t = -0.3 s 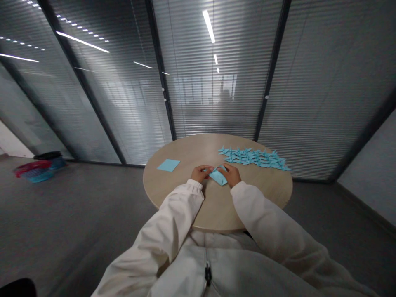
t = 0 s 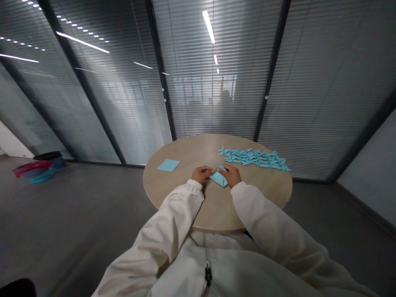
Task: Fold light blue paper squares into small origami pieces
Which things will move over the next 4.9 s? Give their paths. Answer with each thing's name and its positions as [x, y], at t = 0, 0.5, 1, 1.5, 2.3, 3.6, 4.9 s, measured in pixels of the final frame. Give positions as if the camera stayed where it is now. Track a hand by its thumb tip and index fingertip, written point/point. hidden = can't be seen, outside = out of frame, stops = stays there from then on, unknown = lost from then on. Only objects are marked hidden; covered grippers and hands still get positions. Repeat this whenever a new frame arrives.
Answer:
light blue folded origami paper: [219, 177] [219, 178] [218, 179] [220, 178] [217, 177] [216, 174] [212, 170]
left hand: [216, 171]/[214, 171] [217, 175]/[215, 174] [217, 175]/[214, 176] [218, 175]/[215, 177] [215, 169]/[212, 172] [211, 166]/[208, 168] [205, 166]/[201, 167]
right hand: [218, 169]/[220, 173] [218, 170]/[219, 170] [218, 170]/[216, 172] [217, 173]/[218, 171] [220, 170]/[217, 170] [214, 176]/[215, 170] [219, 168]/[217, 167]

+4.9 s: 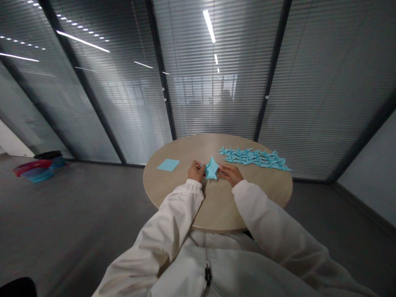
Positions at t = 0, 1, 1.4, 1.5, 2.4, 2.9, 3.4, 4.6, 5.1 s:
light blue folded origami paper: [212, 169] [220, 179] [213, 169] [213, 168] [219, 176] [220, 177] [219, 174] [216, 180] [210, 170]
left hand: [205, 166]/[201, 167] [217, 173]/[213, 172] [210, 164]/[205, 166] [209, 164]/[204, 166] [212, 164]/[214, 169] [217, 174]/[214, 170] [215, 172]/[212, 170] [218, 172]/[215, 171] [209, 167]/[206, 167]
right hand: [219, 167]/[217, 166] [217, 172]/[218, 172] [218, 173]/[217, 163] [218, 174]/[216, 163] [220, 169]/[220, 168] [217, 171]/[217, 166] [223, 163]/[219, 166] [216, 175]/[217, 173] [218, 171]/[215, 163]

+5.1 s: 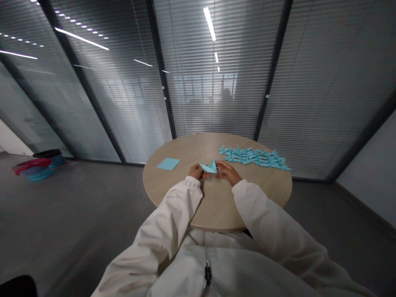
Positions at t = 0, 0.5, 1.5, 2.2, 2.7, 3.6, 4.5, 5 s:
light blue folded origami paper: [210, 168] [208, 165] [214, 160] [214, 162] [214, 165] [214, 167] stops
left hand: [208, 166]/[206, 166] [209, 165]/[208, 168] [210, 164]/[211, 163] [213, 166]/[205, 152] [210, 164]/[211, 161] [212, 166]/[212, 163] [213, 170]/[215, 165] [216, 170]/[215, 165]
right hand: [218, 169]/[215, 162] [215, 171]/[215, 168] [220, 166]/[222, 154] [219, 165]/[219, 161] [219, 166]/[219, 162] [219, 166]/[219, 165] stops

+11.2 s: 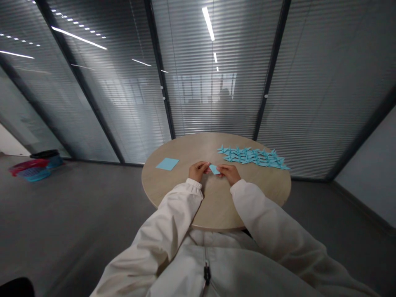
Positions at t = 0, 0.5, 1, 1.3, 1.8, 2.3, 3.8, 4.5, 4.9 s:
left hand: [211, 163]/[211, 165] [213, 166]/[212, 166] [216, 169]/[216, 166] [215, 169]/[215, 166] [215, 168]/[216, 167] [214, 167]/[216, 168] [216, 172]/[216, 175] stops

